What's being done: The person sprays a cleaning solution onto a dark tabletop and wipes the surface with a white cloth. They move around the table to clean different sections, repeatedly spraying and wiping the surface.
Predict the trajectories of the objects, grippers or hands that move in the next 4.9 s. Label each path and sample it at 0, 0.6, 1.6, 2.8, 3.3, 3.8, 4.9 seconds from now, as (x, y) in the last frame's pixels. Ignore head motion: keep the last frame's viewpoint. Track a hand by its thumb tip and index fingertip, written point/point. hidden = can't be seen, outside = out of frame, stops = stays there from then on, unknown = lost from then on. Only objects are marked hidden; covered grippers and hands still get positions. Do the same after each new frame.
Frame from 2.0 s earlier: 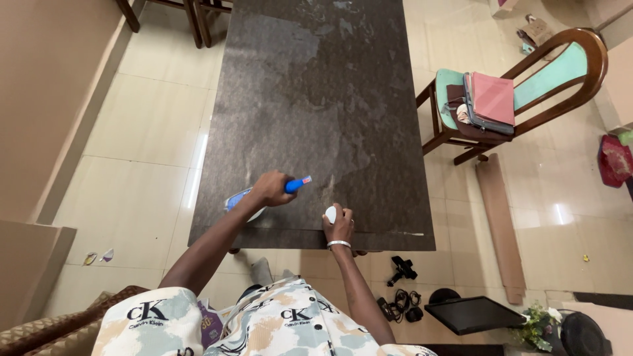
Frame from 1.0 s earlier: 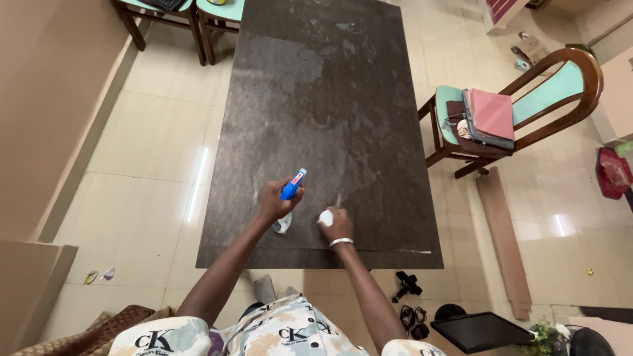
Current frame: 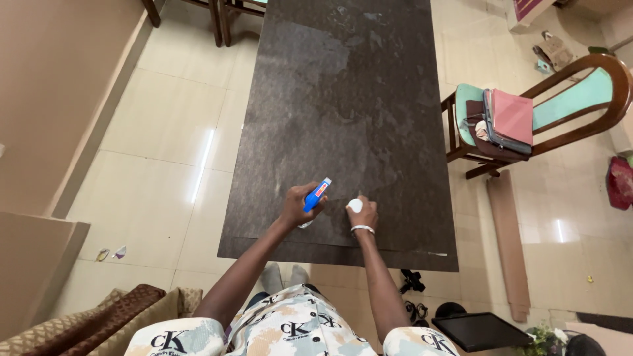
spray bottle with blue nozzle: (313, 202) (312, 199) (324, 195) (319, 198) (313, 201) (310, 201) (350, 212)
small white wiping cloth: (355, 206) (328, 206) (335, 206) (346, 217) (359, 226) (319, 235) (376, 232)
left hand: (325, 198)/(322, 192) (323, 197)/(319, 190) (336, 188)/(330, 187) (331, 192)/(327, 189) (328, 197)/(321, 196) (324, 197)/(318, 194) (365, 207)/(358, 202)
right hand: (347, 206)/(359, 197) (320, 204)/(326, 193) (330, 210)/(335, 195) (336, 220)/(349, 211) (350, 227)/(364, 220) (310, 238)/(323, 227) (369, 232)/(382, 224)

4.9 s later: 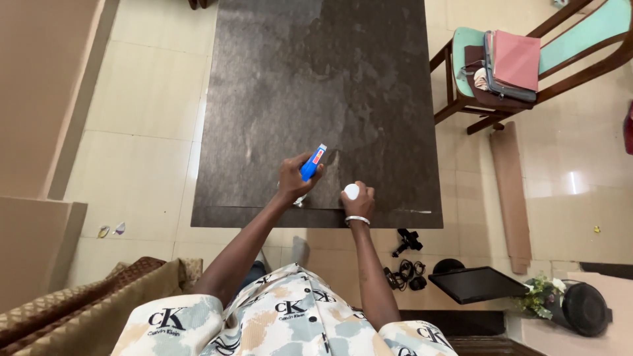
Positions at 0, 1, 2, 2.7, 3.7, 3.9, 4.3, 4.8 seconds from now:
spray bottle with blue nozzle: (309, 170) (302, 184) (300, 186) (304, 184) (306, 180) (304, 186) (313, 189) (306, 219)
small white wiping cloth: (351, 192) (344, 197) (350, 206) (336, 219) (374, 221) (366, 221) (360, 225) (353, 217)
left hand: (323, 164)/(317, 159) (316, 175)/(311, 172) (313, 180)/(308, 176) (316, 177)/(312, 176) (319, 174)/(316, 172) (319, 178)/(315, 176) (325, 190)/(325, 172) (306, 228)/(305, 222)
right hand: (343, 192)/(357, 183) (335, 199)/(347, 188) (342, 207)/(355, 197) (327, 223)/(339, 210) (367, 222)/(381, 213) (359, 223)/(374, 213) (352, 226)/(366, 215) (343, 218)/(357, 207)

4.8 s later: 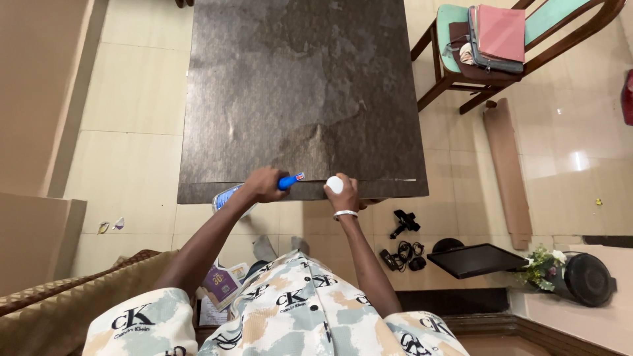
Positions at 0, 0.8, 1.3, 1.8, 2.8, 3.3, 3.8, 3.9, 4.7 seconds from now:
spray bottle with blue nozzle: (285, 183) (274, 177) (269, 182) (247, 165) (196, 126) (199, 124) (196, 129) stops
small white wiping cloth: (335, 184) (326, 175) (314, 176) (306, 175) (320, 157) (275, 166) (307, 149) (294, 155) (282, 174)
left hand: (285, 191)/(284, 186) (274, 185)/(272, 180) (264, 191)/(265, 186) (249, 174)/(250, 167) (207, 114)/(204, 115) stops
right hand: (325, 185)/(338, 173) (318, 177)/(331, 164) (305, 180)/(317, 168) (297, 178)/(309, 164) (312, 159)/(326, 148) (269, 170)/(278, 155) (299, 153)/(309, 140) (286, 159)/(296, 145) (275, 181)/(282, 165)

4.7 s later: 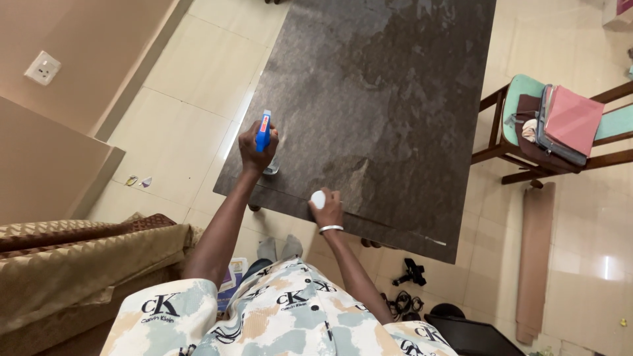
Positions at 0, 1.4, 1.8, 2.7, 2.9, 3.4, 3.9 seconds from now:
small white wiping cloth: (318, 199) (347, 222) (306, 214) (306, 214) (326, 211) (329, 200) (362, 196)
right hand: (310, 203)/(322, 190) (337, 220)/(355, 214) (299, 218)/(314, 206) (299, 218)/(313, 205) (317, 214)/(332, 202) (321, 202)/(335, 192) (353, 198)/(369, 190)

